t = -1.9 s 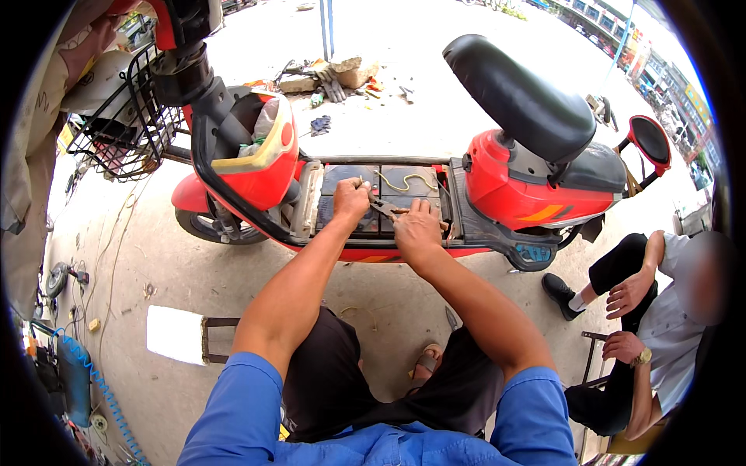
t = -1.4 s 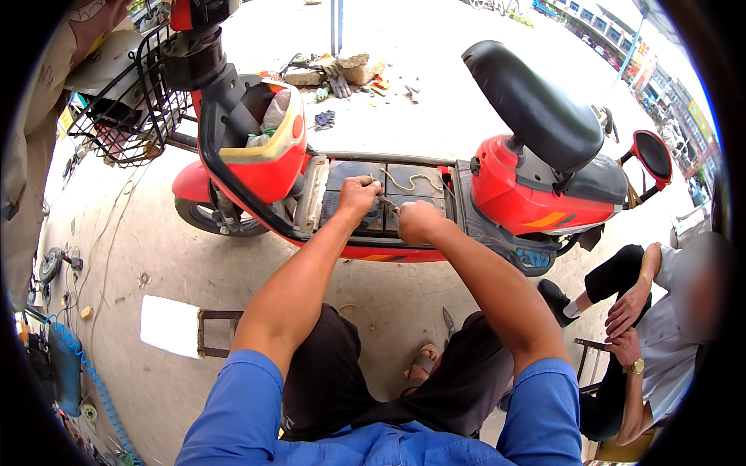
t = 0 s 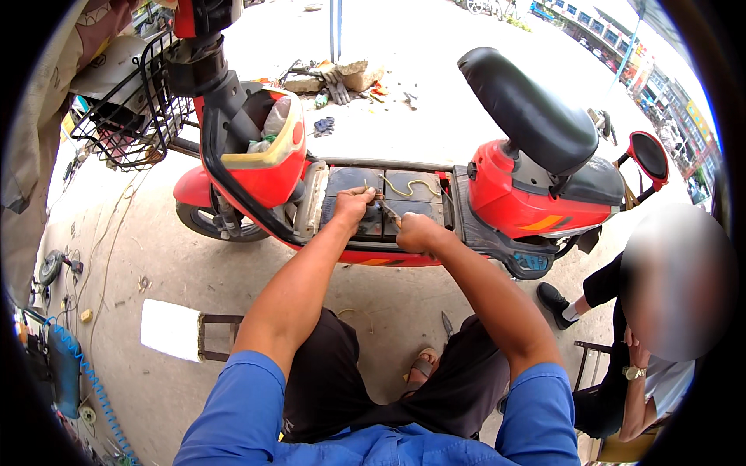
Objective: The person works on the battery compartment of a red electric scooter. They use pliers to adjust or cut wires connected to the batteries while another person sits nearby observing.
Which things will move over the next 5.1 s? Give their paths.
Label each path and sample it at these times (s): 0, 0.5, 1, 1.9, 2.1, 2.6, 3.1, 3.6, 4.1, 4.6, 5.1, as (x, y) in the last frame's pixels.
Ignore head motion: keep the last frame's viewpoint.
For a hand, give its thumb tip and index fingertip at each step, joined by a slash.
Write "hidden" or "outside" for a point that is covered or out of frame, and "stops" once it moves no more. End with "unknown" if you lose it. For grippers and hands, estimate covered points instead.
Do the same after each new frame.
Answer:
orange-handled metal pliers: (394, 217) (401, 228) (403, 212) (401, 197) (398, 197) (391, 196) (399, 206) (402, 211) (396, 196) stops
short yellow wire: (366, 185) (371, 186) (367, 189) (378, 182) (376, 181) (377, 179) (379, 184) (381, 188) (373, 182) stops
left hand: (375, 190)/(380, 192) (379, 192)/(381, 193) (358, 179)/(364, 181) (372, 177)/(375, 185) (372, 176)/(376, 185) (374, 178)/(378, 183) (372, 188)/(374, 198) (372, 190)/(375, 200) (364, 187)/(370, 194) stops
right hand: (407, 237)/(409, 241) (405, 240)/(399, 240) (418, 233)/(414, 231) (405, 210)/(410, 205) (406, 212)/(411, 207) (404, 216)/(406, 212) (406, 218)/(407, 224) (403, 216)/(401, 220) (405, 220)/(408, 215) (403, 219)/(404, 212) (400, 217)/(404, 218)

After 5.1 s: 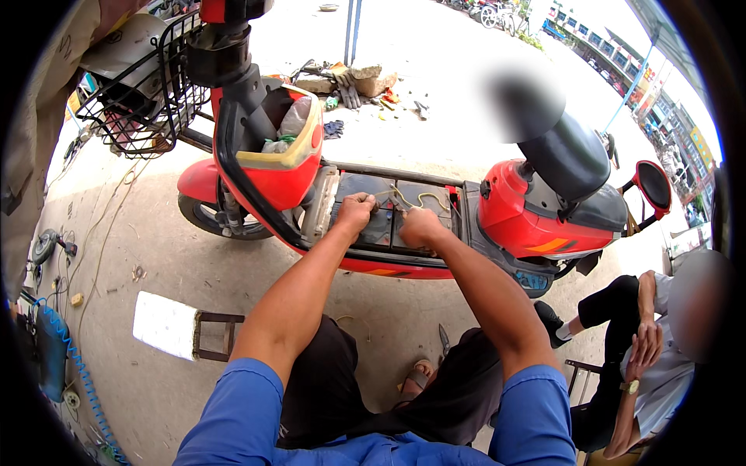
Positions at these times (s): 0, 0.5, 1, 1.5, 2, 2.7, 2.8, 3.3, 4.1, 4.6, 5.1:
orange-handled metal pliers: (402, 212) (407, 227) (407, 219) (403, 212) (402, 213) (404, 229) (406, 229) (417, 223) (476, 268) stops
short yellow wire: (384, 193) (387, 199) (387, 198) (384, 195) (382, 194) (387, 200) (388, 201) (396, 178) (409, 331) (391, 371) (391, 371)
left hand: (374, 197)/(378, 205) (376, 201)/(380, 209) (377, 200)/(380, 208) (374, 198)/(378, 205) (372, 196)/(377, 204) (376, 200)/(378, 208) (377, 201)/(380, 209) (377, 178)/(386, 186) (411, 326)/(402, 328) (413, 230)/(412, 226) (415, 221)/(416, 205)
right hand: (407, 228)/(410, 230) (407, 226)/(405, 228) (413, 231)/(408, 230) (411, 228)/(412, 231) (410, 232)/(410, 229) (409, 232)/(403, 227) (411, 236)/(401, 223) (425, 246)/(417, 239) (488, 284)/(473, 266) (481, 284)/(468, 266) (477, 274)/(468, 262)

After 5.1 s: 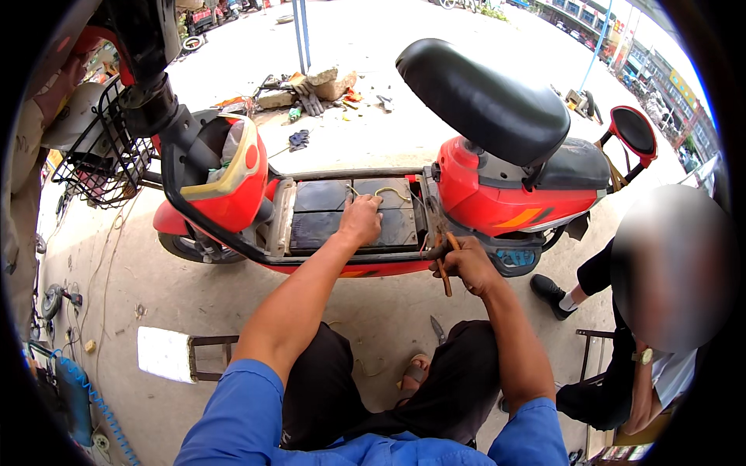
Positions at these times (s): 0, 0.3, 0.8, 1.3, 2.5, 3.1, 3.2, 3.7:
orange-handled metal pliers: (443, 250) (439, 250) (430, 233) (402, 222) (395, 230) (419, 231) (414, 228) (407, 224)
long wavy yellow wire: (381, 191) (381, 197) (375, 192) (380, 182) (382, 185) (407, 190) stops
left hand: (379, 217)/(379, 200) (372, 209)/(371, 197) (367, 191)/(363, 192) (372, 182)/(374, 185) (372, 189)/(373, 181) (402, 190)/(399, 189) (404, 188)/(399, 188) (408, 186)/(401, 189)
right hand: (446, 262)/(434, 251) (442, 264)/(431, 252) (438, 250)/(431, 245) (411, 241)/(413, 241) (401, 240)/(391, 228) (429, 239)/(416, 225) (425, 236)/(412, 223) (418, 234)/(404, 221)

